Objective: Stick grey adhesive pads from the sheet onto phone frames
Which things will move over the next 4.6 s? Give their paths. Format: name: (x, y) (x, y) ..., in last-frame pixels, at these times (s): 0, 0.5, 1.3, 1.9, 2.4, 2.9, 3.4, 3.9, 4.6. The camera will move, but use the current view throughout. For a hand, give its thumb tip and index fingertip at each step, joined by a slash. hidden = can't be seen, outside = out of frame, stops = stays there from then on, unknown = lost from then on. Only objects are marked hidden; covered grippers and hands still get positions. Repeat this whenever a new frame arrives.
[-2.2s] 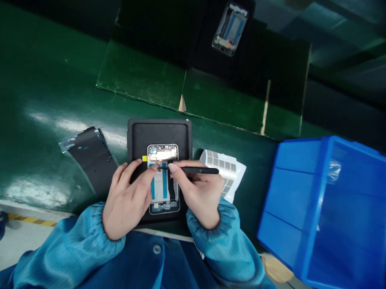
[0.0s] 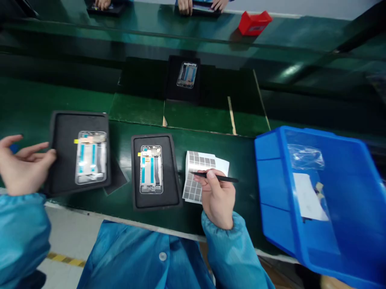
black tweezers: (214, 177) (195, 170) (224, 156) (220, 152) (220, 152) (235, 158) (192, 166) (179, 165) (172, 165)
black tray with phone frame: (80, 153) (56, 147) stops
small grey adhesive pad: hidden hidden hidden hidden hidden (213, 158) (163, 169) (151, 169) (147, 167)
left hand: (63, 151)/(28, 139) (65, 140)/(37, 130) (194, 164)/(201, 142) (193, 166)/(200, 143) (194, 166)/(200, 142) (190, 161)/(196, 138) (163, 169)/(158, 153) (150, 169)/(147, 153) (146, 165)/(141, 152)
right hand: (210, 171)/(208, 172) (183, 167)/(183, 167) (213, 153)/(215, 153) (210, 149)/(211, 150) (210, 150)/(210, 151) (225, 153)/(226, 154) (179, 163)/(181, 163) (167, 163)/(170, 161) (162, 163)/(164, 163)

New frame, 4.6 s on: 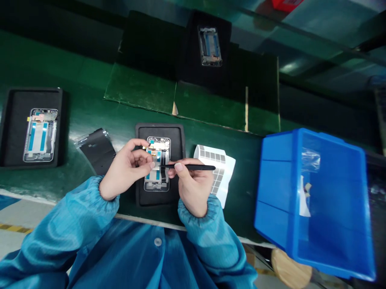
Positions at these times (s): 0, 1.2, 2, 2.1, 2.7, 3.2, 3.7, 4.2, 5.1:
black tweezers: (188, 167) (181, 155) stops
small grey adhesive pad: (156, 166) (155, 153) (155, 154) (155, 154) (155, 153) (155, 154) (155, 153) (155, 154) hidden
left hand: (156, 165)/(148, 146) (145, 168)/(146, 155) (144, 168)/(147, 155) (144, 168)/(146, 155) (144, 168)/(147, 155) (145, 169)/(147, 156) (146, 168)/(147, 156) (149, 169)/(152, 153) (148, 167)/(152, 153)
right hand: (175, 163)/(178, 163) (166, 151)/(168, 153) stops

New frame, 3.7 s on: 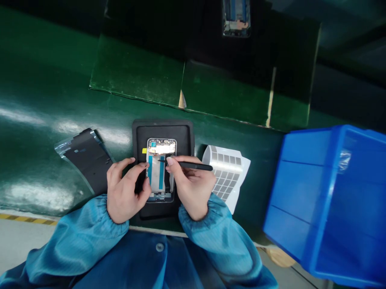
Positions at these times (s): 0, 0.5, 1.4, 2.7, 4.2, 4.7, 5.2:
black tweezers: (187, 165) (187, 165) (186, 165) (198, 167) (216, 192) (221, 191) (224, 189)
black tray with phone frame: (163, 170) (163, 170) (163, 170) (163, 170) (154, 167) (95, 151) (22, 132)
left hand: (145, 177)/(146, 164) (149, 178)/(152, 160) (147, 176)/(152, 160) (150, 176)/(157, 157) (130, 174)/(110, 154) unknown
right hand: (169, 159)/(171, 159) (170, 158)/(171, 159) (169, 159)/(170, 159) (184, 160)/(185, 158) (212, 185)/(207, 183) (218, 185)/(213, 183) (213, 182)/(213, 181)

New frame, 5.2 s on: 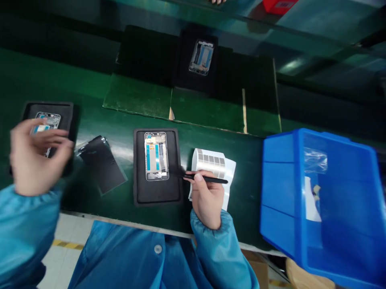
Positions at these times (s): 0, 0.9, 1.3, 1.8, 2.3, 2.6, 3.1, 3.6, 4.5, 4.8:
black tweezers: (205, 178) (236, 181) (236, 157) (226, 155) (226, 154) (227, 155) (225, 154) (227, 154) (207, 169) (197, 169)
small grey adhesive pad: hidden hidden hidden hidden hidden hidden hidden (202, 153) (175, 169) (166, 168)
left hand: (76, 143)/(46, 121) (184, 170)/(182, 159) (196, 159)/(203, 141) (196, 159)/(204, 142) (196, 159)/(204, 143) (196, 159)/(204, 142) (196, 159)/(203, 142) (195, 159)/(203, 142) (175, 168)/(167, 150) (168, 167)/(159, 150)
right hand: (196, 173)/(197, 174) (225, 175)/(225, 174) (228, 153)/(228, 152) (215, 151)/(216, 149) (215, 151)/(216, 150) (216, 151)/(218, 150) (213, 152)/(216, 150) (217, 151)/(218, 152) (196, 165)/(197, 161) (186, 166)/(187, 163)

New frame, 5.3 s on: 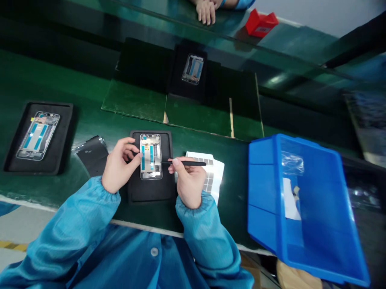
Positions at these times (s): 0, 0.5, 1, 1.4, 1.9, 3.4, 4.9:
black tweezers: (183, 163) (168, 146) (169, 146) (169, 146) (169, 147) (168, 147) (176, 145)
small grey adhesive pad: (157, 164) (151, 147) (149, 147) (149, 146) (149, 147) (149, 147) hidden
left hand: (142, 154)/(135, 142) (138, 157)/(139, 142) (142, 156)/(143, 143) (142, 156)/(143, 142) (142, 156)/(143, 143) (142, 156)/(144, 144) (140, 159)/(150, 149)
right hand: (173, 158)/(174, 159) (157, 142)/(160, 145) (157, 143)/(159, 146) (158, 143)/(159, 146) (157, 144)/(159, 146) (157, 144)/(159, 147) (165, 139)/(167, 143)

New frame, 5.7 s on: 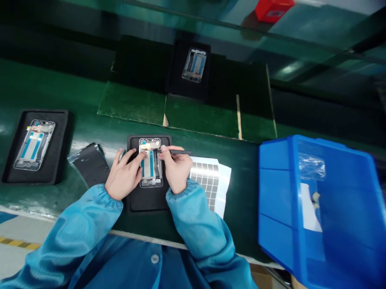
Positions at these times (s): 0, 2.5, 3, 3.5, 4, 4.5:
black tweezers: (174, 152) hidden (219, 106) (197, 117) (284, 179) (249, 177)
black tray with phone frame: (189, 69) (196, 68) (176, 155) (166, 197) (193, 197) (193, 197)
left hand: (139, 167)/(147, 153) (164, 87)/(157, 84) (152, 121)/(158, 75) (148, 165)/(141, 144) (140, 177)/(117, 148) (207, 167)/(220, 156)
right hand: (163, 146)/(165, 149) (206, 86)/(202, 91) (207, 129)/(202, 120) (182, 134)/(184, 126) (287, 170)/(266, 172) (234, 173)/(235, 168)

